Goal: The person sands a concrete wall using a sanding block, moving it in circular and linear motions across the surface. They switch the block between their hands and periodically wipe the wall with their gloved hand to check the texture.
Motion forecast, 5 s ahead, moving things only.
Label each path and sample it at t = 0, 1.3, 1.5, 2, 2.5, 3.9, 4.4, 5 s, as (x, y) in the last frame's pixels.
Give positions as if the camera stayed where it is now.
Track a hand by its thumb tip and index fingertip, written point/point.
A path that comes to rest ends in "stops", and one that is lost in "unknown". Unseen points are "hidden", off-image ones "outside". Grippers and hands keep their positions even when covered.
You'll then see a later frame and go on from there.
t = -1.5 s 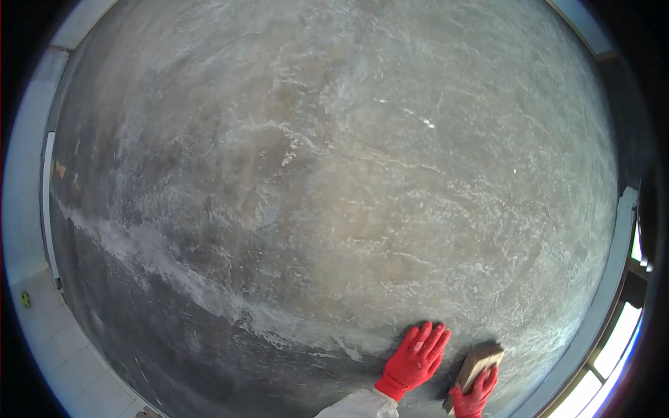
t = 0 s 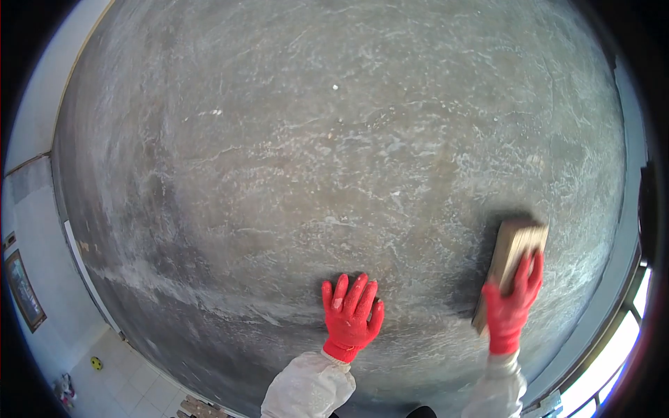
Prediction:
wooden sanding block: (511, 272) (502, 253) (489, 294) (515, 248) (525, 268) (570, 262) (545, 297) (508, 334)
left hand: (378, 300)/(372, 282) (377, 300)/(375, 282) (378, 300)/(374, 282) (376, 299)/(369, 285) (373, 301)/(362, 282) (434, 302)/(427, 285) unknown
right hand: (492, 281)/(528, 249) (487, 265)/(520, 230) (472, 304)/(505, 279) (495, 256)/(535, 220) (497, 294)/(533, 262) (568, 264)/(587, 245) unknown

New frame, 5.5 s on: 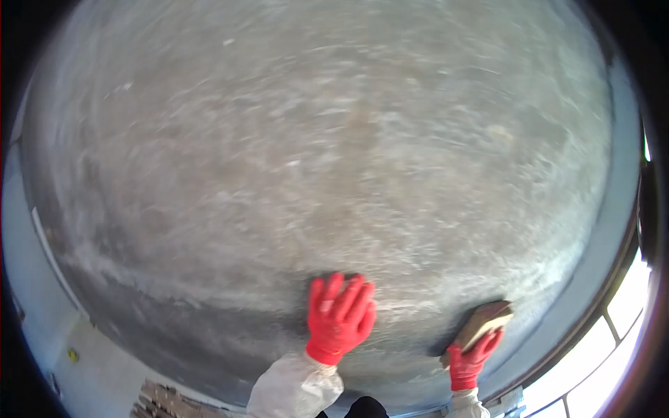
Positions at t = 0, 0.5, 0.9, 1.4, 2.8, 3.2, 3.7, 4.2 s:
wooden sanding block: (477, 331) (521, 278) (563, 230) (517, 299) (503, 265) (462, 329) (486, 298) (538, 234)
left hand: (369, 301)/(366, 286) (366, 304)/(355, 282) (363, 297)/(355, 274) (368, 298)/(355, 275) (369, 299)/(366, 281) (368, 300)/(365, 282) (369, 303)/(365, 296) (365, 299)/(357, 306)
right hand: (459, 337)/(498, 320) (490, 299)/(537, 276) (536, 251)/(575, 223) (483, 321)/(528, 297) (469, 286)/(521, 257) (432, 340)/(478, 322) (448, 315)/(499, 294) (504, 269)/(549, 239)

